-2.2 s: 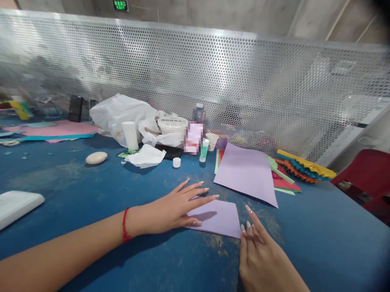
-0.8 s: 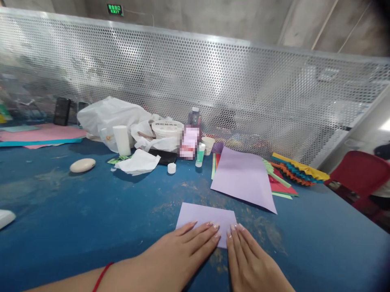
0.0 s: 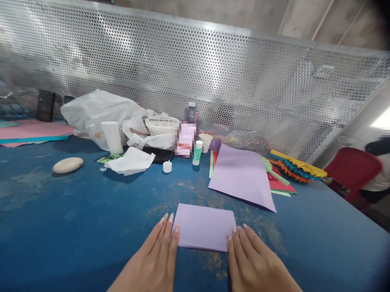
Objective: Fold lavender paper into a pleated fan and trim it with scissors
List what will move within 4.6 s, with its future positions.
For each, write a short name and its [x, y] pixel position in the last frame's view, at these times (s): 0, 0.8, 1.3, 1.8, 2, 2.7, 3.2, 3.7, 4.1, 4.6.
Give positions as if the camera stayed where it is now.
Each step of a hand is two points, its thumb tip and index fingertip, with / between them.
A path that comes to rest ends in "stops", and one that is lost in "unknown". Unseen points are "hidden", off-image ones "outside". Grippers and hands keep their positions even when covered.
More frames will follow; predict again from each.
partly pleated lavender paper: [204, 226] [205, 226] [210, 220] [209, 217] [208, 217] [199, 257] outside outside [197, 289] [198, 272]
left hand: [171, 260]/[182, 234] [174, 269]/[175, 234] [203, 246]/[199, 255] [192, 237]/[196, 206] [195, 246]/[193, 207] [196, 247]/[198, 212] [171, 278]/[224, 255] [185, 267]/[222, 245] [196, 269]/[211, 216] [203, 239]/[206, 225]
right hand: [208, 264]/[221, 239] [227, 258]/[223, 242] [225, 246]/[225, 262] [201, 272]/[193, 227] [202, 273]/[192, 228] outside/[193, 262] [210, 252]/[201, 236] [205, 257]/[203, 245] [211, 239]/[209, 239] [219, 217]/[215, 213]

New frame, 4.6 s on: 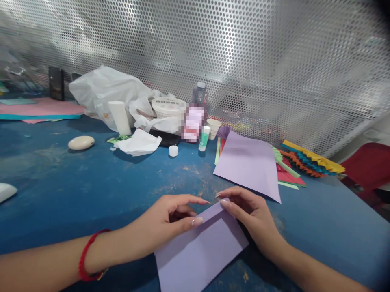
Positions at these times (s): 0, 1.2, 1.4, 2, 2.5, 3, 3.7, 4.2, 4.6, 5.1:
partly pleated lavender paper: [198, 247] [192, 259] stops
left hand: [205, 221]/[208, 207] [204, 239]/[210, 231] [204, 241]/[211, 232] [201, 245]/[210, 234] [197, 244]/[209, 235] stops
right hand: [221, 202]/[218, 198] [209, 228]/[208, 222] [209, 229]/[208, 223] [209, 229]/[208, 224] stops

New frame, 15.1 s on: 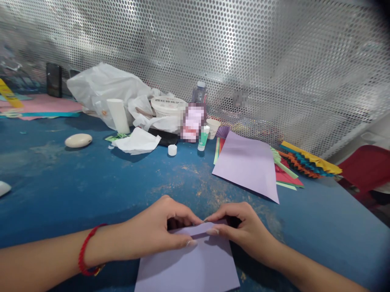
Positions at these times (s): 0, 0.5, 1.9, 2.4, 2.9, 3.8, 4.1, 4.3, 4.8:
partly pleated lavender paper: [190, 260] [190, 260] [194, 239] [194, 239] [195, 246] [201, 228] [200, 230] [201, 231] [199, 204]
left hand: [197, 248]/[211, 231] [197, 245]/[210, 232] [197, 210]/[207, 203] [199, 215]/[201, 206] [199, 211]/[193, 225] [195, 210]/[201, 207] [195, 209]/[202, 208] [193, 213]/[200, 212] [185, 223]/[192, 225]
right hand: [207, 231]/[205, 226] [207, 231]/[206, 226] [220, 202]/[212, 198] [218, 202]/[214, 204] [221, 201]/[224, 221] [219, 203]/[219, 197] [220, 203]/[219, 201] [220, 209]/[216, 207] [231, 215]/[221, 218]

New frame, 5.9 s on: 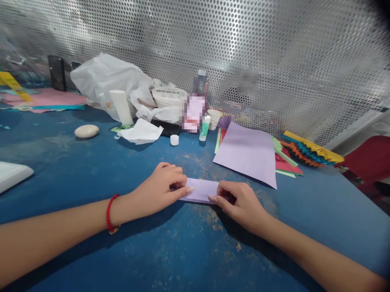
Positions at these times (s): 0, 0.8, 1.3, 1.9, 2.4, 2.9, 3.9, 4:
partly pleated lavender paper: [201, 191] [198, 191] [194, 192] [193, 194] [193, 193] [200, 187] stops
left hand: [193, 188]/[180, 192] [191, 191]/[200, 174] [186, 195]/[199, 175] [175, 206]/[196, 179] [177, 202]/[195, 178] [186, 195]/[192, 195] [180, 194]/[166, 192] [180, 195]/[165, 191]
right hand: [210, 196]/[222, 201] [213, 190]/[215, 191] [210, 200]/[207, 181] [210, 201]/[206, 182] [212, 201]/[210, 200] [213, 198]/[215, 200] [213, 191]/[222, 202] [212, 191]/[224, 201]

